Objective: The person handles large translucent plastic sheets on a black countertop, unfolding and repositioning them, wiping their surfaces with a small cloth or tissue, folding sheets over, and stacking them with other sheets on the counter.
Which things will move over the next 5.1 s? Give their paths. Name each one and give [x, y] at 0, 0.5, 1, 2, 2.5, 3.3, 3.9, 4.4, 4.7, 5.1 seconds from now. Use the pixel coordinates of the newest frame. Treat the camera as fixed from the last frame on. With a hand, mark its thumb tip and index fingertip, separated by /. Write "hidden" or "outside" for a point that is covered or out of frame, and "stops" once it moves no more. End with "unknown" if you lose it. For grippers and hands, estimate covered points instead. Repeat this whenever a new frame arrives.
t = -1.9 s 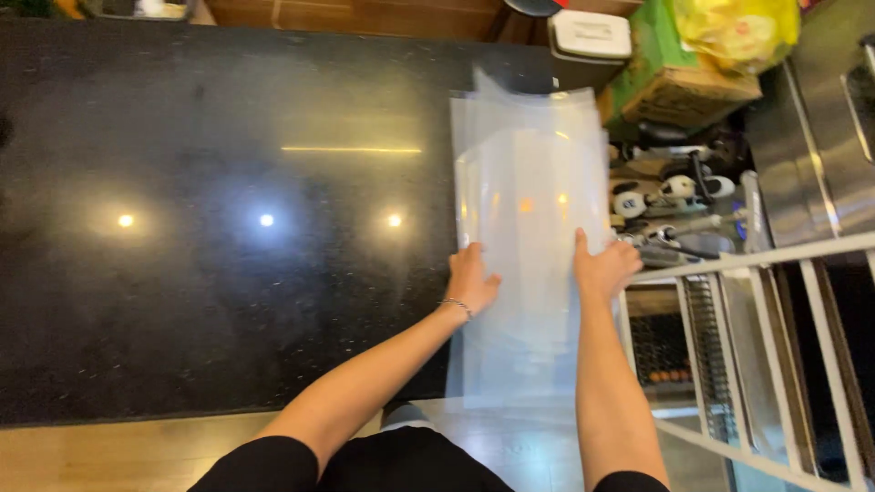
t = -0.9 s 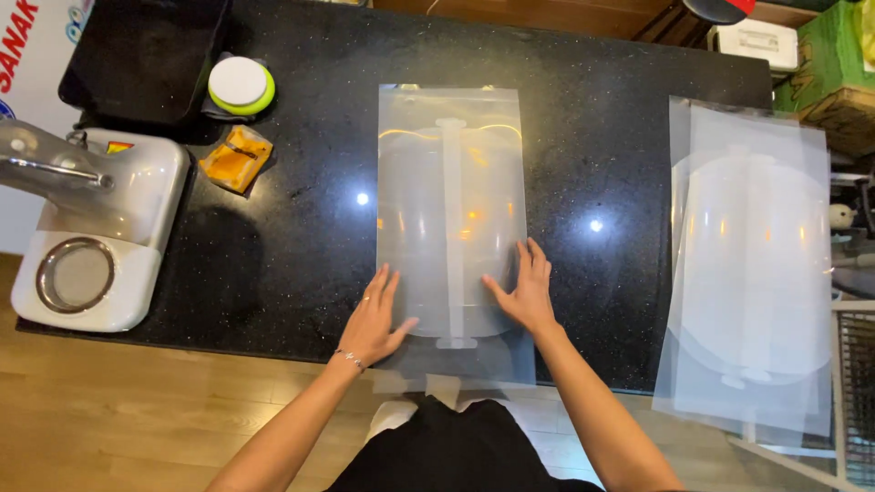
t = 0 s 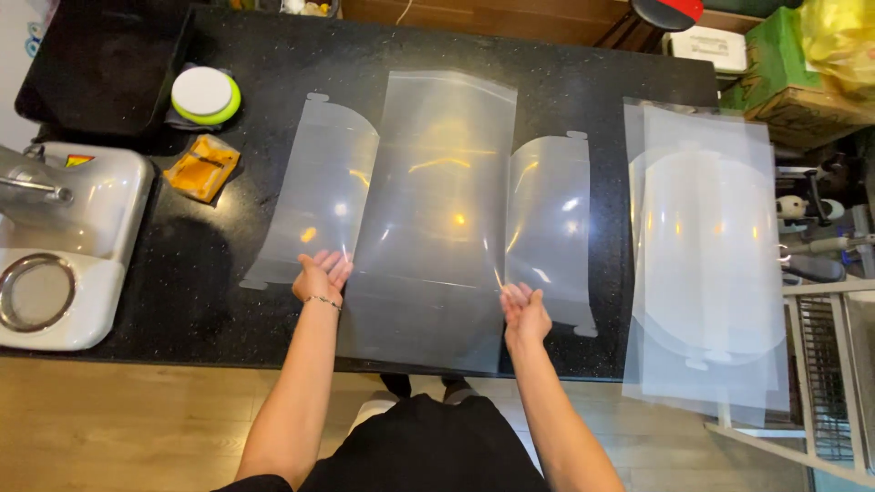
translucent plastic box sheet with flaps: [435, 221] [429, 231] [422, 246] [416, 230] [419, 237] [428, 240] stops
left hand: [299, 253]/[327, 251] [314, 175]/[282, 181] [340, 161]/[312, 153] [388, 132]/[358, 108] [381, 130]/[355, 96] [443, 337]/[413, 268] [437, 326]/[414, 257] [439, 327]/[415, 258] [414, 324]/[398, 266] [311, 271]/[255, 263]
right hand: [541, 291]/[520, 284] [409, 319]/[382, 321] [434, 344]/[445, 319] [449, 127]/[464, 101] [454, 135]/[478, 97] [552, 236]/[586, 232] [563, 234]/[591, 246] [464, 244]/[484, 196] [439, 232]/[478, 190] [436, 233]/[477, 190]

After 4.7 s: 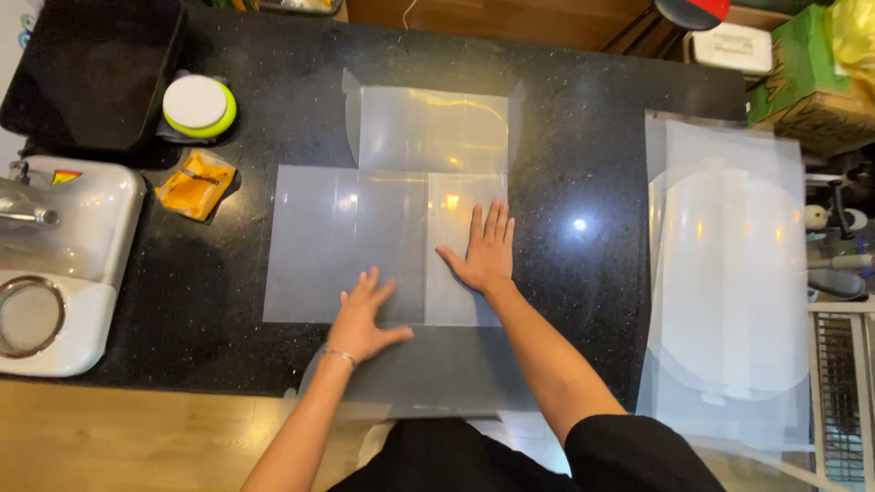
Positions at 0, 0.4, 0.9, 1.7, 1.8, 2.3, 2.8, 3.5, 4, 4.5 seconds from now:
translucent plastic box sheet with flaps: [428, 249] [428, 248] [423, 246] [426, 248] [428, 247] [426, 256] [417, 248] [430, 258] [450, 207] [447, 214]
left hand: [408, 346]/[393, 283] [303, 283]/[245, 273] [303, 255]/[299, 242] [406, 236]/[365, 192] [405, 269]/[369, 222] [402, 298]/[367, 249] [398, 296]/[357, 247] [383, 327]/[350, 285] [362, 303]/[322, 280] [348, 351]/[345, 328]
right hand: [439, 248]/[482, 204] [435, 249]/[481, 204] [430, 248]/[478, 206] [435, 246]/[478, 205] [437, 243]/[478, 205] [450, 217]/[489, 184] [445, 340]/[489, 293] [514, 314]/[520, 312] [535, 295]/[573, 288] [546, 345]/[543, 332]

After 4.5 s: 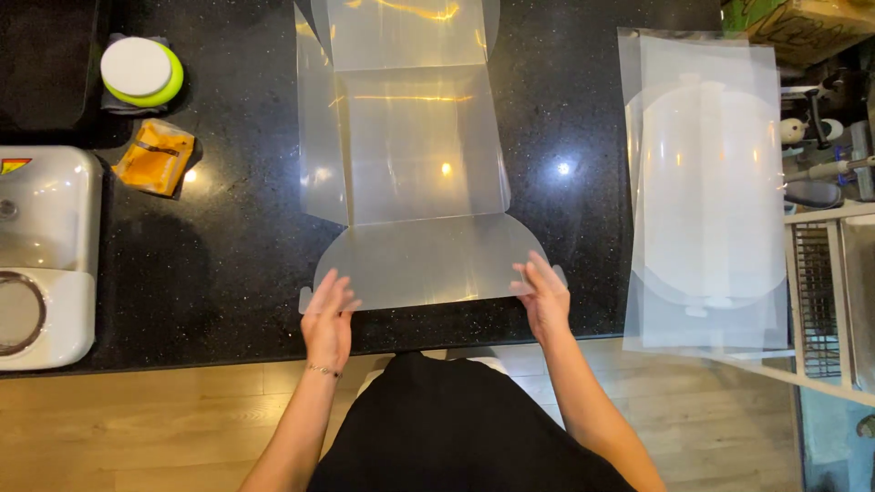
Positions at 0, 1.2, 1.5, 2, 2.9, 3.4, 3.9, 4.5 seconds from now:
translucent plastic box sheet with flaps: [421, 144] [422, 131] [424, 134] [435, 147] [444, 190] [423, 175] [435, 183] [432, 180]
left hand: [337, 292]/[332, 272] [406, 277]/[372, 237] [411, 283]/[375, 231] [363, 290]/[349, 281] [458, 236]/[423, 191] [533, 222]/[518, 218] [544, 229]/[529, 226] [531, 234]/[520, 228]
right hand: [532, 267]/[529, 257] [474, 272]/[495, 239] [466, 278]/[487, 225] [508, 286]/[523, 253] [526, 239]/[545, 211] [543, 209]/[528, 222] [553, 214]/[531, 221] [542, 219]/[523, 225]

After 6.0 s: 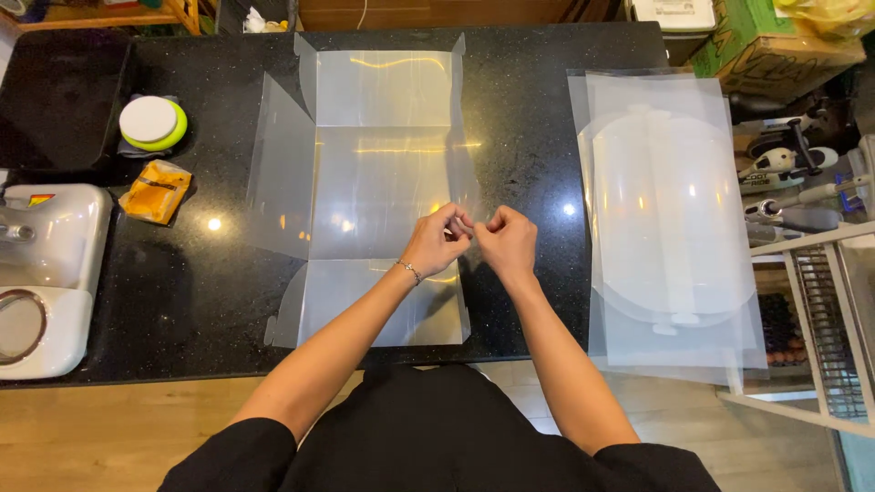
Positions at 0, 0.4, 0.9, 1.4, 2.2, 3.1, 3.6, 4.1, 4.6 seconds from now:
translucent plastic box sheet with flaps: [383, 193] [396, 194] [389, 200] [386, 192] [373, 206] [386, 224] [382, 220] [401, 226] [397, 228]
thin clear protective film: hidden hidden hidden hidden [467, 178] [444, 189] [452, 180] [464, 184] [459, 185]
left hand: [468, 237]/[462, 225] [469, 222]/[465, 214] [470, 218]/[459, 219] [470, 222]/[469, 209] [465, 231]/[466, 209] [417, 242]/[433, 202] [463, 241]/[444, 191] [461, 248]/[449, 199] [457, 255]/[445, 205]
right hand: [480, 224]/[493, 235] [480, 220]/[494, 230] [481, 222]/[495, 235] [475, 204]/[490, 203] [500, 223]/[507, 231] [514, 221]/[519, 224] [483, 209]/[488, 190] [469, 166]/[469, 163] [498, 144]/[481, 134]

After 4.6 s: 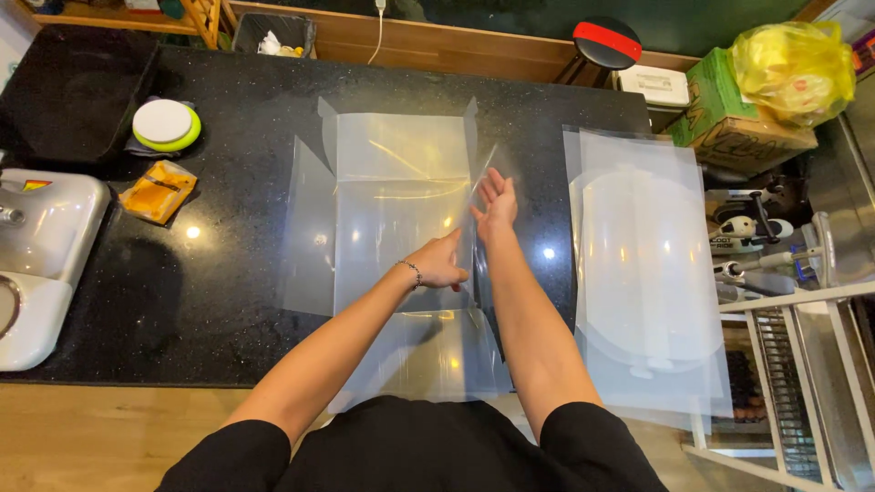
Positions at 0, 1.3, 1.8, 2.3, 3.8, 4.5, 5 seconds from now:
translucent plastic box sheet with flaps: [405, 246] [411, 241] [419, 249] [416, 244] [414, 248] [421, 251] [425, 267]
thin clear protective film: [468, 212] [471, 240] [460, 242] [445, 246] [442, 254] [438, 258] [429, 287]
left hand: [462, 277]/[454, 229] [443, 321]/[456, 280] [418, 342]/[423, 296] [406, 336]/[407, 301] [397, 329]/[410, 296] [408, 305]/[403, 285] [477, 177]/[442, 174]
right hand: [506, 179]/[490, 167] [506, 173]/[498, 172] [535, 143]/[523, 137] [516, 159]/[524, 153] [563, 167]/[559, 161] [500, 166]/[500, 161] [449, 203]/[462, 191]

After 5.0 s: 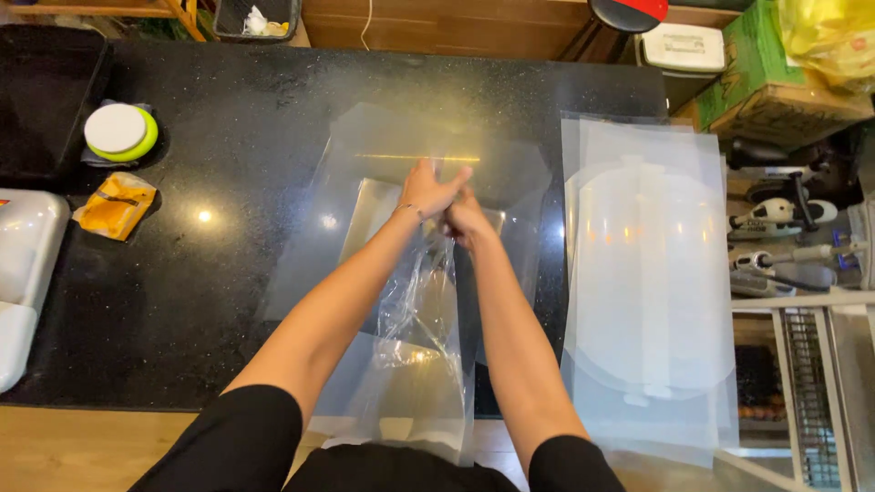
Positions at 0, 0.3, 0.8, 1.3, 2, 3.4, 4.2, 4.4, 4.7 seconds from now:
translucent plastic box sheet with flaps: [417, 267] [415, 264] [405, 274] [400, 269] [406, 265] [409, 270] [402, 241] [398, 241] [386, 244]
thin clear protective film: [421, 287] [419, 287] [409, 291] [402, 289] [404, 275] [405, 286] [358, 271] [348, 274] [330, 290]
left hand: [468, 169]/[432, 165] [427, 171]/[419, 177] [392, 210]/[392, 207] [396, 245]/[391, 243] [386, 272]/[388, 264] [332, 235]/[339, 229] [330, 178]/[338, 185] [315, 173]/[330, 178] [330, 187]/[325, 194]
right hand: [440, 197]/[456, 181] [440, 197]/[440, 170] [374, 162]/[368, 169] [343, 147]/[326, 130] [325, 154]/[334, 140] [361, 197]/[378, 202] [363, 173]/[342, 188] [352, 154]/[330, 172] [323, 145]/[327, 143]

